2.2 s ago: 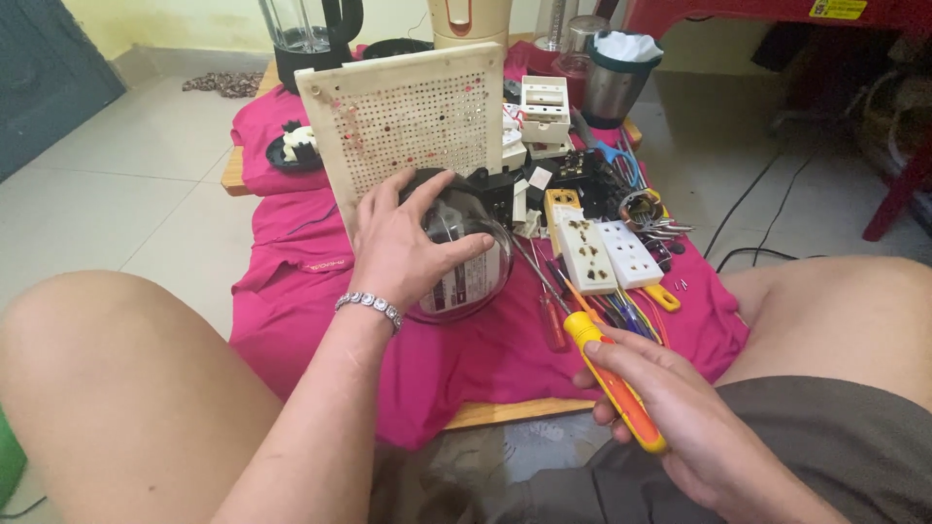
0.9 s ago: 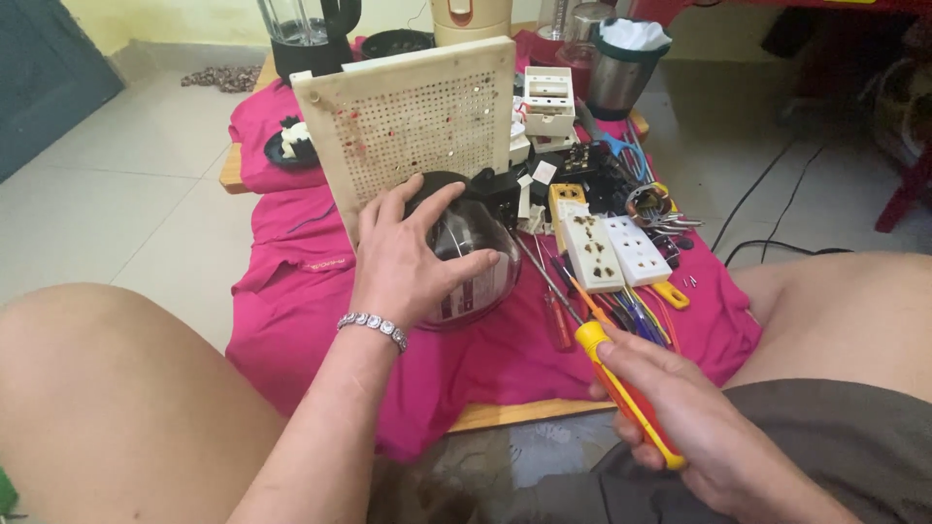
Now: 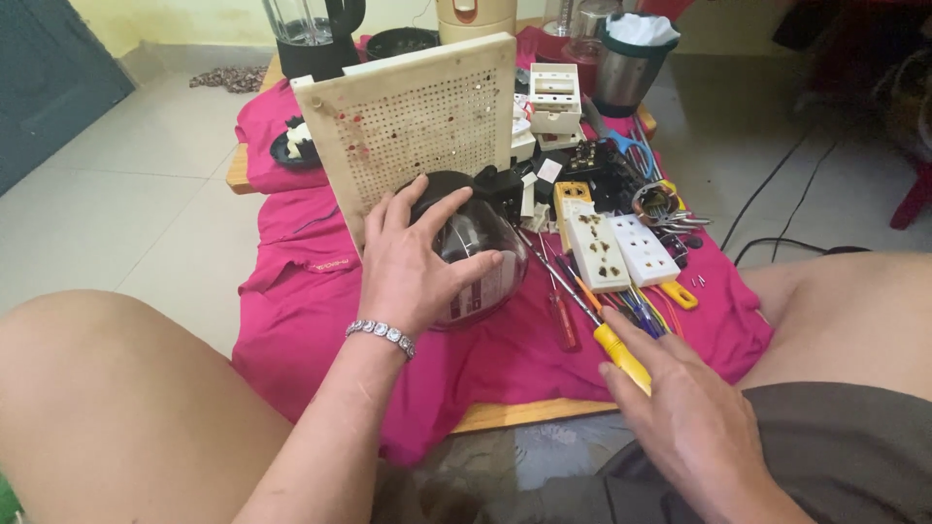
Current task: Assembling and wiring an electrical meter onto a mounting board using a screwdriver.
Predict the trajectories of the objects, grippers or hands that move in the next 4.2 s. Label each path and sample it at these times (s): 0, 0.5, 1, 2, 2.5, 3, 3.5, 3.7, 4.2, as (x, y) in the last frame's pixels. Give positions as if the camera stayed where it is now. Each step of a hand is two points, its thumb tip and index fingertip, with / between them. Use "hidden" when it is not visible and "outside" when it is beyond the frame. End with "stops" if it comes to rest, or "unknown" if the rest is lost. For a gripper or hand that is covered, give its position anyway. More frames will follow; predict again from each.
cream perforated mounting board: (412, 134) (414, 141) (409, 144) (398, 147) (408, 148) (407, 156) (401, 150) (418, 138) (437, 148)
black electric meter with clear dome: (462, 252) (452, 260) (441, 242) (441, 242) (441, 238) (447, 244) (437, 238) (448, 229) (456, 251)
left hand: (494, 264)/(464, 195) (537, 236)/(491, 180) (540, 191)/(524, 192) (525, 169)/(514, 175) (530, 167)/(520, 173) (530, 176)/(521, 183) (524, 168)/(514, 177) (559, 189)/(553, 170) (436, 275)/(326, 226)
right hand: (613, 374)/(613, 310) (628, 352)/(607, 350) (637, 357)/(611, 340) (641, 349)/(613, 350) (622, 344)/(599, 385) (616, 366)/(604, 366) (607, 356)/(606, 343) (608, 353)/(604, 337) (598, 358)/(586, 367)

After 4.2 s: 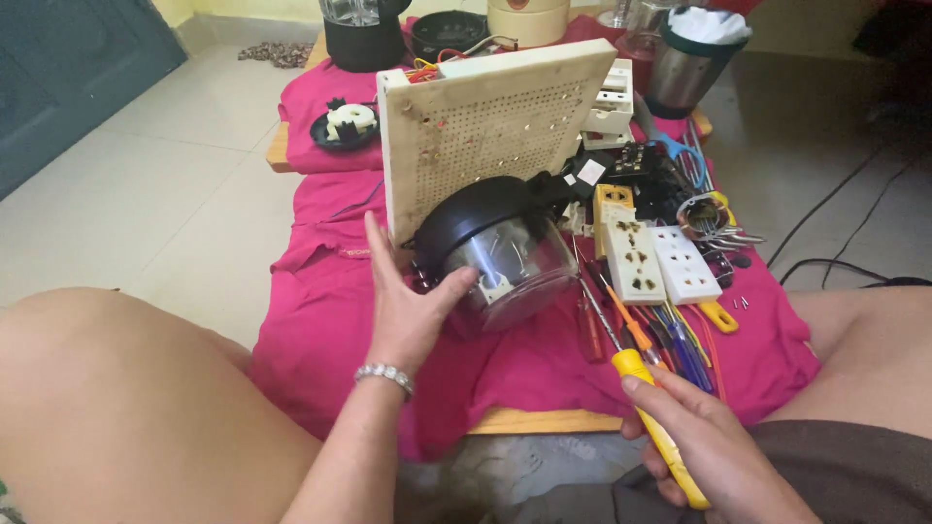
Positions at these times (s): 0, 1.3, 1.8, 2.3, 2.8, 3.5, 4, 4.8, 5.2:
yellow and red screwdriver: (631, 365) (562, 435) (560, 438) (555, 449) (563, 438) (562, 440) (545, 444) (553, 438) (549, 436)
cream perforated mounting board: (488, 143) (463, 137) (458, 138) (459, 140) (460, 138) (460, 140) (451, 139) (456, 142) (458, 135)
left hand: (474, 277)/(365, 215) (425, 225)/(429, 235) (421, 226)/(422, 232) (424, 229)/(426, 236) (425, 226)/(428, 250) (425, 230)/(429, 246) (419, 229)/(424, 252) (417, 231)/(420, 238) (417, 224)/(420, 231)
right hand: (638, 382)/(622, 389) (577, 475)/(562, 434) (577, 472)/(558, 438) (567, 494)/(560, 439) (568, 492)/(570, 429) (558, 477)/(571, 441) (565, 473)/(535, 460) (557, 493)/(573, 422) (595, 461)/(555, 473)

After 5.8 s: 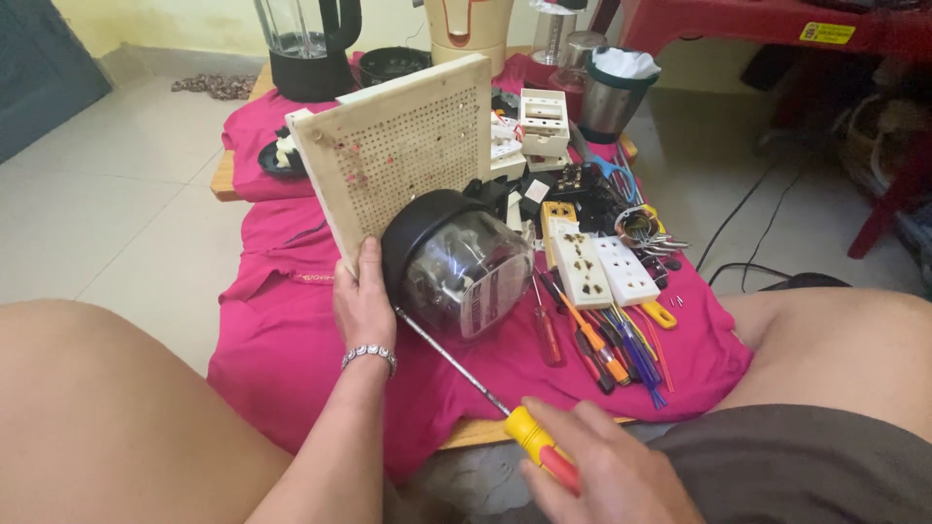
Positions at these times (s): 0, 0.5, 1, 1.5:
right hand: (533, 476)/(532, 406) (557, 448)/(517, 473) (537, 488)/(537, 414) (571, 460)/(520, 469)

